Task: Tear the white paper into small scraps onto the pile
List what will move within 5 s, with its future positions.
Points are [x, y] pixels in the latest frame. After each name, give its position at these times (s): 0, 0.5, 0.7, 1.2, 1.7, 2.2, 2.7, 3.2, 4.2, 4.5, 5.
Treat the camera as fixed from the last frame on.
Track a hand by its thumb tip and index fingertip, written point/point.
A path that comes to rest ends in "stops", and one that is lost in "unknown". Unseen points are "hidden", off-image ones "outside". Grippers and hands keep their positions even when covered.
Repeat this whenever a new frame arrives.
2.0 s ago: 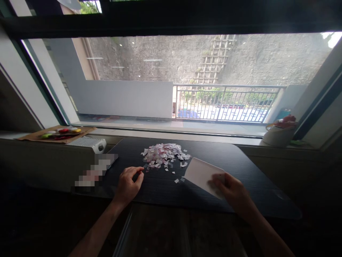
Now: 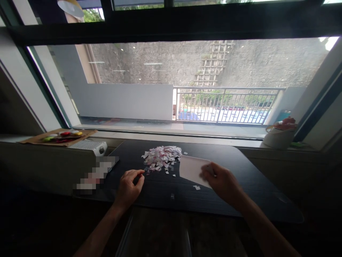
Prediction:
white rectangular scraper card: [195, 171] [216, 182] [222, 178] [233, 188] [232, 196] [223, 190] [187, 198] [177, 189] [177, 190] [189, 176] [190, 165]
small white paper scrap: [197, 188] [197, 188] [197, 188] [197, 188] [210, 211] hidden hidden hidden hidden hidden hidden
right hand: [204, 172]/[204, 174] [223, 179]/[226, 184] [232, 180]/[233, 182] [243, 185]/[241, 188] [241, 194]/[238, 194] [235, 189]/[230, 189] [197, 194]/[195, 196] [183, 187]/[183, 187] [184, 189]/[183, 190] [195, 176]/[195, 177] [194, 165]/[193, 166]

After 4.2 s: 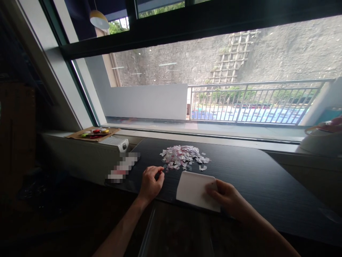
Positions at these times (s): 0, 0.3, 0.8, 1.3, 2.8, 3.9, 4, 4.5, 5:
white rectangular scraper card: [198, 191] [210, 178] [210, 166] [213, 168] [230, 180] [234, 183] [234, 183] [231, 186] [234, 189]
small white paper scrap: hidden hidden hidden hidden [214, 190] [216, 199] [216, 199] [218, 204] [224, 210]
small white paper scrap: hidden hidden hidden hidden hidden [210, 190] [210, 190] [214, 200] [216, 205]
left hand: [162, 172]/[165, 170] [162, 173]/[165, 170] [163, 172]/[165, 170] [163, 173]/[165, 170] [162, 172]/[163, 170] [162, 172]/[162, 169] [161, 171]/[161, 169] [164, 200]/[169, 189] [161, 201]/[167, 187]
right hand: [205, 190]/[204, 191] [216, 178]/[215, 179] [215, 166]/[213, 167] [219, 170]/[217, 170] [238, 179]/[237, 182] [244, 180]/[238, 175] [244, 179]/[238, 173] [243, 183]/[237, 178] [248, 184]/[240, 180]

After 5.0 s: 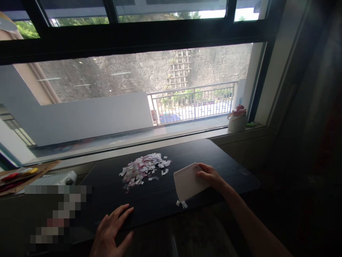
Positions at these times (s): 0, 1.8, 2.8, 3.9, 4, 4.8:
white rectangular scraper card: [189, 181] [191, 186] [190, 187] [172, 166] [169, 172] [160, 180]
small white paper scrap: [185, 205] [188, 212] hidden hidden hidden hidden
small white paper scrap: [178, 203] [181, 210] hidden hidden hidden hidden
right hand: [197, 173]/[192, 171] [200, 176]/[196, 175] [200, 177]/[197, 175] [178, 164]/[178, 163] [175, 166]/[175, 166] [167, 175]/[167, 175]

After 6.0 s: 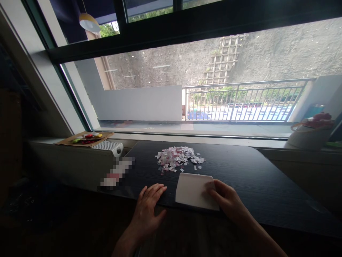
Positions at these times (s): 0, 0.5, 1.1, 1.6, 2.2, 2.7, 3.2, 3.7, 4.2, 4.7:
white rectangular scraper card: [196, 191] [217, 159] [215, 165] [216, 168] [234, 188] [242, 193] [225, 183] [230, 193] [234, 194] [235, 194]
small white paper strip: [201, 175] [201, 175] [201, 175] [209, 201] [219, 204] [219, 213] hidden hidden hidden hidden
small white paper strip: hidden hidden hidden [204, 178] [210, 199] [209, 200] [210, 200] [211, 210] [213, 212] [213, 212]
right hand: [205, 188]/[202, 188] [224, 158]/[223, 158] [226, 165]/[223, 166] [226, 167]/[223, 169] [246, 185]/[242, 185] [255, 192]/[249, 189] [237, 181]/[236, 182] [242, 190]/[237, 187] [247, 193]/[243, 190] [248, 193]/[245, 192]

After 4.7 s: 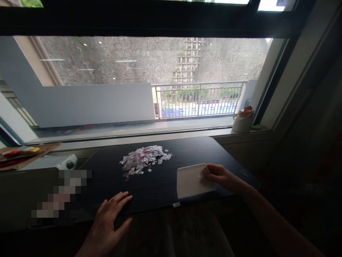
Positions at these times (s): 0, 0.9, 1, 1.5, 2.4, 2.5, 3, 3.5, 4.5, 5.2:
white rectangular scraper card: [194, 181] [177, 158] [175, 156] [176, 168] [184, 179] [188, 173] [176, 176] [168, 190] [187, 166] [199, 165]
right hand: [202, 177]/[202, 176] [180, 159]/[179, 158] [180, 157]/[179, 157] [183, 165]/[183, 166] [188, 173]/[189, 175] [192, 171]/[193, 171] [181, 175]/[182, 177] [176, 185]/[175, 185] [195, 164]/[195, 165] [205, 162]/[207, 165]

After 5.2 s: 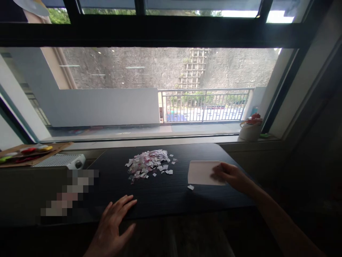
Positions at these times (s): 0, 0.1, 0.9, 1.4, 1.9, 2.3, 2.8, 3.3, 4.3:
white rectangular scraper card: [205, 173] [201, 170] [201, 186] [189, 170] [196, 172] [199, 167] stops
larger white paper scrap: [169, 172] [169, 172] [169, 172] [173, 181] [177, 180] stops
left hand: [129, 221]/[135, 202] [129, 221]/[135, 203] [128, 220]/[134, 202] [129, 221]/[137, 202] [130, 221]/[137, 202] [155, 193]/[158, 190] [176, 176]/[177, 180] [173, 178]/[174, 177] [175, 178]/[175, 178]
right hand: [212, 170]/[213, 173] [210, 168]/[210, 170] [211, 181]/[210, 183] [193, 167]/[195, 168] [205, 169]/[203, 172] [207, 167]/[204, 166] stops

